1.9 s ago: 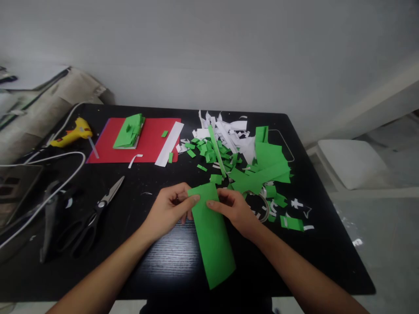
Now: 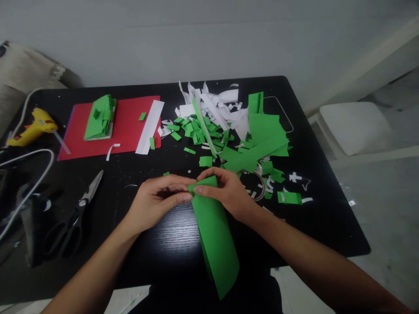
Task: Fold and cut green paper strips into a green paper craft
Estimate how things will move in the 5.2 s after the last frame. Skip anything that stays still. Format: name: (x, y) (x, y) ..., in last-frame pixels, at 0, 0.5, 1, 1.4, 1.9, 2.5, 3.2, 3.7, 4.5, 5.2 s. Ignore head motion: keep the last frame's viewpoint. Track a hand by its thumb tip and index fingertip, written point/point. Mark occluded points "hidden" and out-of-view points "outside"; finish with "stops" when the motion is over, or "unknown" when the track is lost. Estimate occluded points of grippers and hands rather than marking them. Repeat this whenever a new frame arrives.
folded green paper sheet: (215, 234) (214, 234) (205, 231) (204, 228) (213, 228) (191, 225) (197, 233) (194, 226) (183, 224) (185, 225)
left hand: (193, 196)/(195, 182) (191, 192)/(192, 184) (184, 183)/(178, 194) (182, 180)/(179, 191) (184, 184)/(180, 191) (155, 194)/(155, 202) (196, 215)/(196, 221) (181, 211)/(184, 205) (179, 236)/(189, 212) (188, 232)/(191, 206)
right hand: (193, 190)/(198, 182) (193, 189)/(198, 182) (198, 177)/(202, 172) (199, 171)/(195, 183) (193, 184)/(197, 190) (205, 215)/(215, 220) (201, 222)/(210, 222) (220, 211)/(216, 206) (196, 235)/(182, 219) (209, 238)/(202, 212)

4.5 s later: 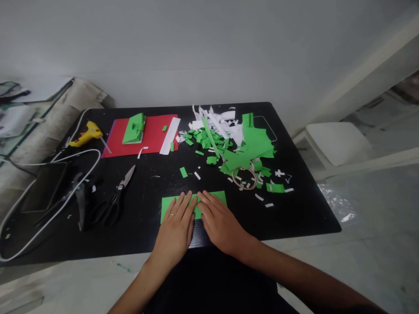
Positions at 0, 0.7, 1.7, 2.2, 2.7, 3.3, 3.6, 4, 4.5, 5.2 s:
left hand: (191, 216)/(199, 198) (198, 214)/(200, 193) (171, 215)/(171, 196) (171, 214)/(170, 196) (171, 213)/(170, 196) (170, 211)/(170, 198) (171, 211)/(170, 198) (170, 211)/(170, 198) (174, 206)/(171, 197) (201, 194)/(194, 207)
right hand: (204, 214)/(194, 203) (214, 217)/(209, 197) (187, 217)/(185, 205) (197, 213)/(194, 199) (221, 205)/(214, 196) (187, 194)/(193, 198) (201, 192)/(205, 200) (223, 190)/(227, 203) (215, 192)/(218, 201) (210, 199)/(210, 202)

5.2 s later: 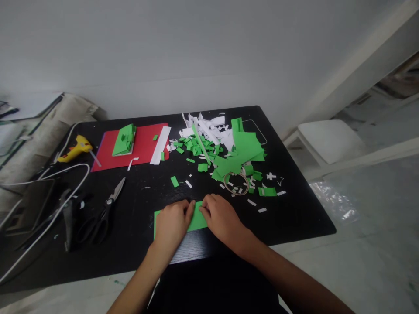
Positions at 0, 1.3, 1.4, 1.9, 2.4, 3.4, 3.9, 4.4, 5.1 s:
left hand: (193, 203)/(187, 217) (153, 213)/(147, 230) (153, 213)/(148, 230) (153, 214)/(148, 232) (153, 214)/(148, 231) (153, 214)/(147, 232) (153, 214)/(147, 231) (153, 214)/(148, 230) (189, 203)/(183, 216)
right hand: (202, 208)/(203, 211) (192, 211)/(187, 212) (182, 217)/(175, 215) (179, 219)/(171, 209) (187, 215)/(180, 212) (208, 210)/(202, 204) (220, 207)/(214, 200) stops

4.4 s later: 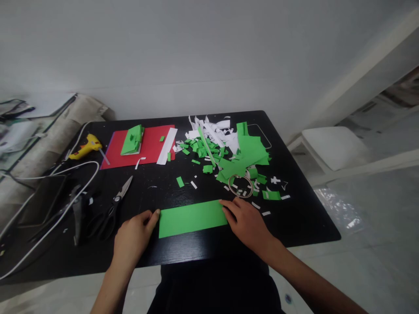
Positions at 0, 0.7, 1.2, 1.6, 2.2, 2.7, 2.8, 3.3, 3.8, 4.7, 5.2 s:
left hand: (158, 213)/(152, 229) (193, 204)/(188, 216) (187, 206)/(179, 218) (165, 211)/(159, 225) (163, 211)/(158, 226) (163, 211)/(158, 226) (163, 211)/(158, 226) (163, 211)/(157, 226) (201, 203)/(196, 214) (161, 210)/(156, 224) (157, 211)/(151, 227)
right hand: (225, 209)/(220, 202) (225, 208)/(219, 203) (225, 208)/(220, 205) (226, 208)/(220, 204) (185, 205)/(188, 205) (207, 200)/(210, 203) (216, 198)/(219, 203) (217, 199)/(219, 205) (206, 208)/(208, 210) stops

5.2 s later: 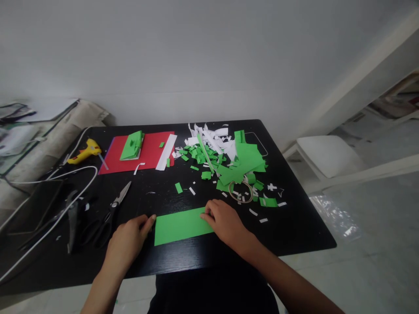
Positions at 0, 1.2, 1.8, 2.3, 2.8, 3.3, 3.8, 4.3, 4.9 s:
folded green paper sheet: (189, 225) (185, 219) (196, 183) (196, 184) (195, 175) (194, 176) (194, 174) (191, 183) (206, 219)
left hand: (154, 217)/(148, 235) (159, 194)/(159, 195) (173, 175)/(175, 170) (180, 177)/(175, 173) (177, 173)/(165, 168) (176, 175)/(172, 175) (181, 181)/(178, 171) (170, 174)/(169, 175) (197, 193)/(195, 193)
right hand: (203, 215)/(206, 217) (206, 208)/(204, 207) (215, 167)/(216, 173) (219, 164)/(219, 169) (218, 166)/(217, 172) (218, 171)/(219, 170) (213, 175)/(214, 167) (214, 175)/(217, 176) (196, 199)/(198, 206)

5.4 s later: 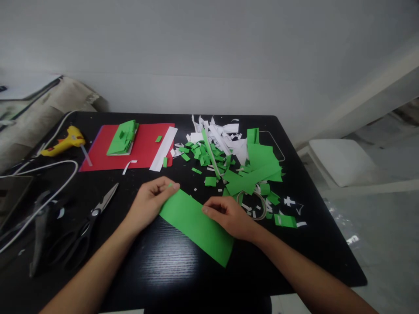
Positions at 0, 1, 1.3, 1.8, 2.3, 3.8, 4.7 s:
folded green paper sheet: (197, 225) (198, 236) (199, 233) (196, 227) (190, 218) (173, 203) (183, 217)
left hand: (183, 186)/(177, 195) (191, 192)/(186, 197) (193, 196)/(187, 195) (190, 194)/(182, 186) (181, 186)/(171, 178) (150, 165)/(148, 166) (165, 181)/(165, 186)
right hand: (201, 210)/(202, 218) (199, 217)/(203, 212) (200, 217)/(204, 208) (200, 216)/(205, 206) (201, 215)/(208, 204) (205, 210)/(212, 199) (211, 200)/(215, 204)

